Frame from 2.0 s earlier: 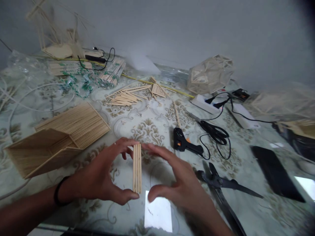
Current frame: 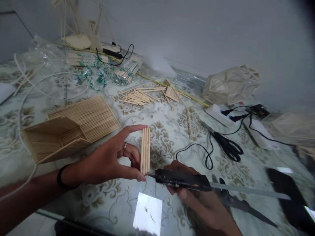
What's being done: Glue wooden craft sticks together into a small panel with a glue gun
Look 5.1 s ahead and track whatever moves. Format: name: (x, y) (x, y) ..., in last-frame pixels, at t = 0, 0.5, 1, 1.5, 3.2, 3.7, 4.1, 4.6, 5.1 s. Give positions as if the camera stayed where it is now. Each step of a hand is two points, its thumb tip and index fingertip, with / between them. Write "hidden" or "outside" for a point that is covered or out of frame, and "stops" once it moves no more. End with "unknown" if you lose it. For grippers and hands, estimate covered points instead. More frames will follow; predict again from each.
small panel of wooden craft sticks: (146, 151) (146, 153) (147, 157) (146, 160) (148, 170) (146, 169) (146, 167) (145, 165) (145, 156)
black hot glue gun with orange trigger: (181, 180) (179, 176) (178, 174) (178, 171) (191, 164) (183, 168) (181, 173) (182, 181) (188, 187)
left hand: (146, 181)/(147, 130) (145, 185)/(148, 131) (144, 187)/(151, 133) (144, 190)/(152, 136) (143, 201)/(156, 144) (142, 201)/(154, 140) unknown
right hand: (177, 188)/(167, 189) (175, 184)/(163, 182) (173, 181)/(167, 186) (172, 175)/(162, 175) (178, 165)/(171, 167) (171, 170)/(168, 174) (167, 175)/(166, 181) (169, 187)/(167, 186) (176, 197)/(164, 175)

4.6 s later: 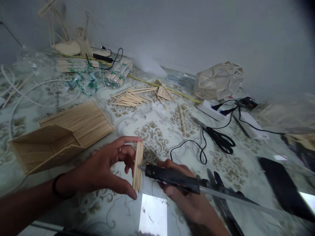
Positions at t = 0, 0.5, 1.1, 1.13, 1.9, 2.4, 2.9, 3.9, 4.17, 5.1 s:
small panel of wooden craft sticks: (138, 167) (137, 157) (139, 162) (139, 162) (140, 157) (141, 155) (141, 155) (140, 160) (139, 157) (138, 155)
black hot glue gun with orange trigger: (171, 178) (177, 183) (173, 173) (173, 172) (170, 144) stops
left hand: (138, 201)/(142, 143) (137, 191)/(137, 136) (140, 194)/(141, 137) (140, 194)/(141, 137) (137, 180)/(141, 136) (141, 180)/(141, 135) (142, 180)/(141, 133) (136, 177)/(137, 145) (134, 173)/(134, 143) (133, 170)/(137, 139)
right hand: (160, 186)/(161, 185) (168, 194)/(157, 175) (164, 182)/(156, 176) (164, 181)/(157, 176) (170, 154)/(168, 143) (142, 177)/(138, 180) (143, 175)/(139, 184) (144, 181)/(146, 184) (142, 180)/(148, 183) (144, 175)/(139, 176)

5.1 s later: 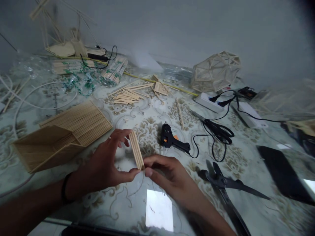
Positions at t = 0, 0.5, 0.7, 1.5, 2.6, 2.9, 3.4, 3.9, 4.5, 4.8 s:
small panel of wooden craft sticks: (136, 150) (143, 148) (145, 149) (147, 151) (146, 152) (148, 155) (149, 160) (147, 164) (151, 166) (151, 164)
left hand: (133, 165)/(134, 134) (128, 140)/(125, 146) (129, 142)/(131, 144) (133, 145)/(132, 154) (132, 145)/(129, 158) (133, 149)/(134, 159) (137, 167)/(131, 178) (134, 168)/(124, 179) (137, 167)/(128, 177) (139, 166)/(135, 173)
right hand: (142, 168)/(138, 170) (154, 153)/(152, 157) (158, 153)/(156, 156) (160, 154)/(158, 162) (153, 156)/(155, 166) (154, 159)/(159, 172) (159, 155)/(158, 167) (147, 170)/(144, 158) (142, 170)/(148, 172) (143, 167)/(150, 169)

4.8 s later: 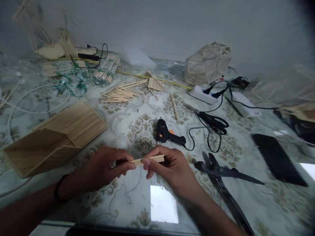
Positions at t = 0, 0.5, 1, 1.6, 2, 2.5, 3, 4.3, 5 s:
small panel of wooden craft sticks: (146, 161) (146, 164) (140, 161) (142, 159) (140, 162) (137, 159) (143, 162) (133, 171) (132, 153)
black hot glue gun with orange trigger: (165, 133) (165, 133) (165, 133) (165, 133) (165, 133) (165, 133) (165, 133) (165, 133) (179, 137)
left hand: (134, 164)/(132, 170) (133, 166)/(129, 175) (128, 163)/(124, 173) (131, 162)/(132, 168) (132, 165)/(125, 174) (126, 164)/(121, 174) (134, 166)/(133, 172) (134, 199)/(135, 149) (132, 177)/(133, 131)
right hand: (136, 163)/(145, 166) (131, 170)/(140, 171) (142, 161)/(143, 162) (146, 154)/(150, 164) (140, 160)/(138, 160) (149, 150)/(142, 151) (142, 159)/(148, 163) (173, 136)/(168, 135) (165, 141)/(166, 148)

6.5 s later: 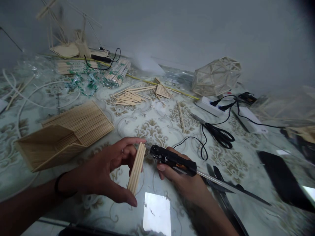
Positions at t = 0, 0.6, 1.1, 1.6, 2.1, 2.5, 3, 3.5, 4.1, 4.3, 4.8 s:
black hot glue gun with orange trigger: (173, 160) (174, 161) (173, 162) (172, 162) (172, 162) (171, 164) (172, 162) (172, 163) (171, 165) (170, 169) (173, 166)
left hand: (137, 210)/(146, 144) (135, 217)/(147, 146) (134, 218)/(146, 146) (133, 219)/(146, 147) (133, 213)/(146, 146) (133, 208)/(144, 143) (133, 204)/(144, 141) (130, 207)/(146, 142) (131, 211)/(145, 145) (131, 208)/(144, 144) (131, 204)/(143, 141)
right hand: (154, 163)/(164, 172) (154, 163)/(164, 174) (154, 163)/(166, 174) (153, 164)/(166, 173) (152, 164)/(167, 172) (152, 167)/(166, 174) (153, 162)/(169, 170) (153, 163)/(169, 170) (152, 167)/(167, 174) stops

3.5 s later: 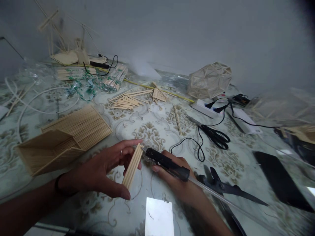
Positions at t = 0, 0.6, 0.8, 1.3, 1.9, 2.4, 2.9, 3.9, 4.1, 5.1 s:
black hot glue gun with orange trigger: (167, 164) (166, 166) (165, 170) (168, 167) (168, 164) (171, 162) (168, 165) (166, 169) (166, 171) (165, 173)
right hand: (150, 165)/(165, 172) (149, 169)/(164, 176) (148, 172)/(163, 177) (148, 170)/(161, 175) (150, 167)/(157, 175) (153, 163)/(156, 168) (149, 169)/(159, 179) (148, 172)/(159, 182) (147, 173)/(160, 182) (147, 176)/(160, 183)

